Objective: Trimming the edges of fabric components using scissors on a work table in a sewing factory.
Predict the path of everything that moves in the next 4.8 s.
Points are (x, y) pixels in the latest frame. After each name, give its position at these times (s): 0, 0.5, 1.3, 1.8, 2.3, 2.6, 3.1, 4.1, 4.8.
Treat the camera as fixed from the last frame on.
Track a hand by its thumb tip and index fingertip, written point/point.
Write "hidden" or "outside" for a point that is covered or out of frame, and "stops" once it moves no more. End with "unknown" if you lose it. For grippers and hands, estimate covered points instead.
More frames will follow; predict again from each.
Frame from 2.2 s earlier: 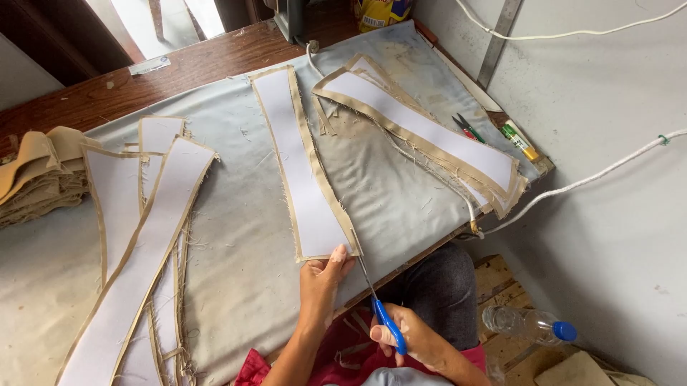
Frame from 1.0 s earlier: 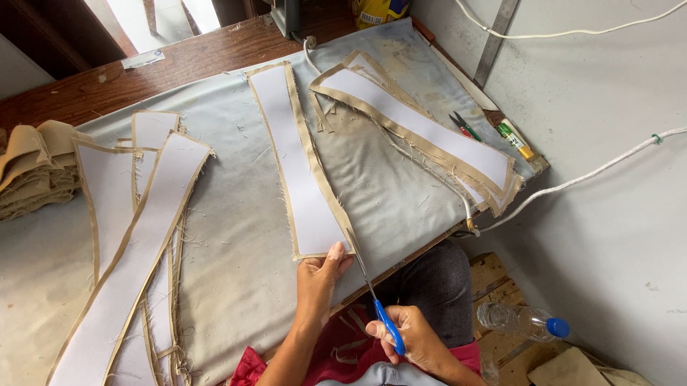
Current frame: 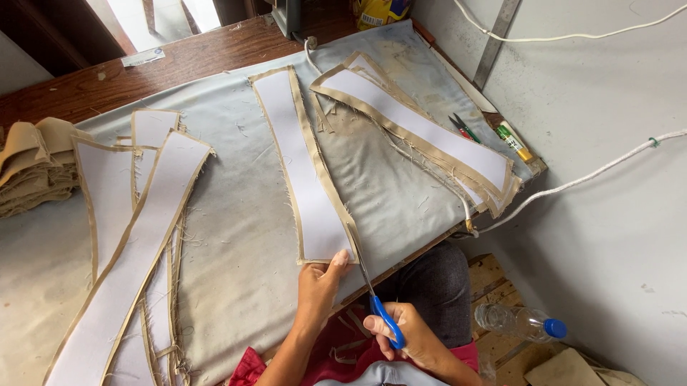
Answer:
blue-handled scissors: (374, 297) (370, 292) (374, 315) (375, 316) (387, 315) (382, 306) (387, 313) (365, 292) (362, 291)
white and beige fabric collar piece: (299, 169) (301, 171) (297, 165) (297, 166) (301, 175) (302, 174) (305, 183) (312, 184) (315, 192)
left hand: (345, 252)/(349, 273) (343, 251)/(351, 252) (311, 248)/(319, 247) (312, 248)/(322, 247) (283, 251)/(299, 240) (316, 206)/(301, 179) (325, 227)/(332, 198) (331, 234)/(332, 191) (334, 233)/(342, 200)
right hand: (362, 320)/(381, 331) (359, 314)/(373, 329) (369, 344)/(392, 346) (372, 343)/(397, 347) (387, 344)/(400, 349) (380, 329)/(392, 337) (391, 342)/(395, 348) (358, 315)/(360, 326) (352, 317)/(358, 325)

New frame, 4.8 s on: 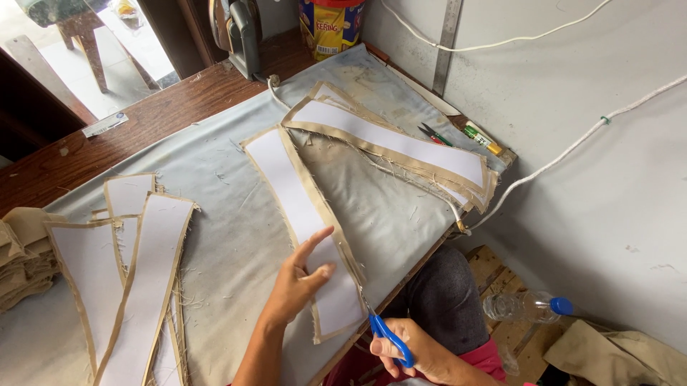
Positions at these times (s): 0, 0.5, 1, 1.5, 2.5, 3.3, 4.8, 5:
white and beige fabric collar piece: (307, 227) (319, 233) (315, 230) (328, 242) (320, 246) (333, 258) (335, 273) (335, 274)
left hand: (334, 264)/(335, 229) (340, 269)/(331, 223) (327, 251)/(328, 228) (345, 274)/(334, 225) (328, 252)/(326, 227) (338, 268)/(320, 221) (339, 262)/(324, 221) (339, 263)/(324, 222)
right hand: (369, 345)/(376, 351) (365, 337)/(381, 349) (366, 339)/(376, 353) (370, 340)/(378, 348) (373, 351)/(388, 358) (368, 333)/(380, 345) (360, 332)/(375, 345) (359, 332)/(374, 344)

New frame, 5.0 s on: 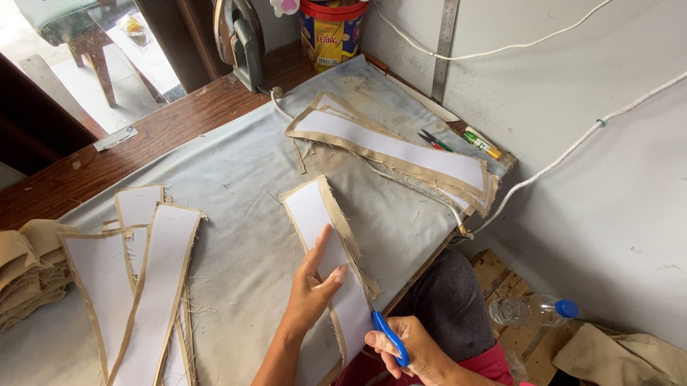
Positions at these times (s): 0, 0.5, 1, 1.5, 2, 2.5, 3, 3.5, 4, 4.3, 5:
white and beige fabric collar piece: (339, 279) (340, 284) (348, 295) (348, 295) (350, 297) (350, 297) (351, 300) (350, 300) (351, 306) (355, 307) (360, 311)
left hand: (342, 268)/(327, 228) (331, 261)/(331, 230) (342, 268)/(324, 225) (340, 269)/(322, 225) (344, 272)/(325, 225) (345, 271)/(323, 224) (346, 275)/(335, 229) (344, 273)/(328, 226) (339, 268)/(336, 232) (341, 270)/(333, 229) (353, 279)/(349, 236)
right hand: (364, 337)/(379, 348) (369, 342)/(386, 352) (367, 338)/(379, 348) (369, 336)/(375, 350) (371, 340)/(380, 349) (367, 338)/(383, 352) (370, 339)/(381, 346) (366, 336)/(380, 351) (366, 332)/(377, 343) (366, 330)/(375, 343) (371, 323)/(376, 337)

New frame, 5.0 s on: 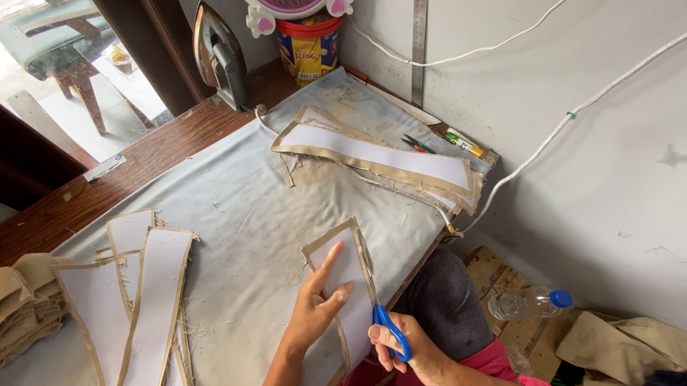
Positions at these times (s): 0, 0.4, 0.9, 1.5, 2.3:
blue-handled scissors: (379, 309) (378, 309) (380, 302) (382, 301) (436, 287)
white and beige fabric collar piece: (355, 318) (356, 318) (357, 323) (357, 322) (206, 346)
left hand: (347, 287)/(340, 245) (346, 287)/(339, 246) (353, 293)/(349, 251) (352, 293)/(348, 251) (145, 227)/(136, 205)
right hand: (367, 330)/(374, 343) (366, 329)/(381, 345) (371, 317)/(373, 335) (371, 320)/(378, 337) (428, 303)/(427, 321)

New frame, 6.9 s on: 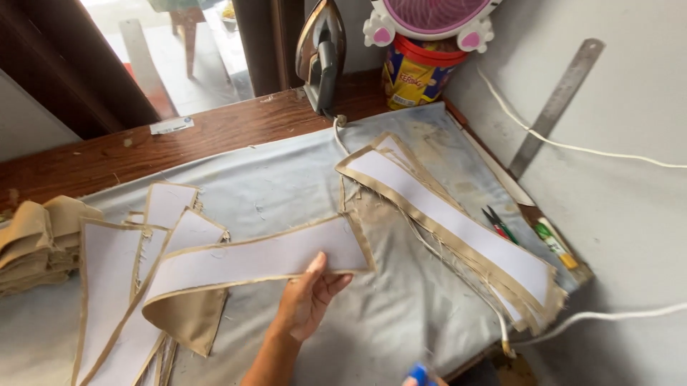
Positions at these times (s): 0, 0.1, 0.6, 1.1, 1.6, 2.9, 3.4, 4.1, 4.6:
blue-handled scissors: hidden (393, 352) (384, 351) (378, 347) (370, 345) (382, 345) (386, 350) (390, 350) (391, 348)
white and beige fabric collar piece: (220, 266) (218, 267) (205, 260) (197, 260) (203, 269) (215, 271) (208, 274) (218, 271) (220, 271)
left hand: (322, 257)/(333, 253) (313, 252)/(333, 246) (308, 251)/(322, 238) (324, 255)/(335, 256) (337, 269)/(347, 256) (358, 285)/(365, 284) (353, 289)/(372, 277) (366, 304)/(383, 293) (368, 311)/(367, 325)

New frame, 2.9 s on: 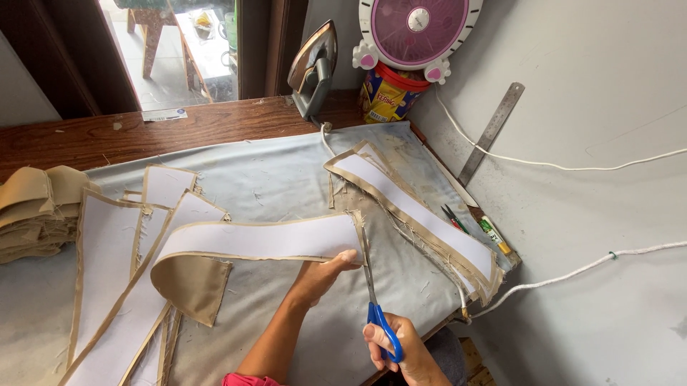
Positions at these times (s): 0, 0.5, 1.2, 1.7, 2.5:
white and beige fabric collar piece: (223, 240) (223, 240) (231, 237) (238, 235) (238, 232)
left hand: (355, 253)/(358, 254) (355, 251)/(367, 245) (365, 263)/(375, 259) (369, 268)/(367, 280) (368, 272)/(373, 273)

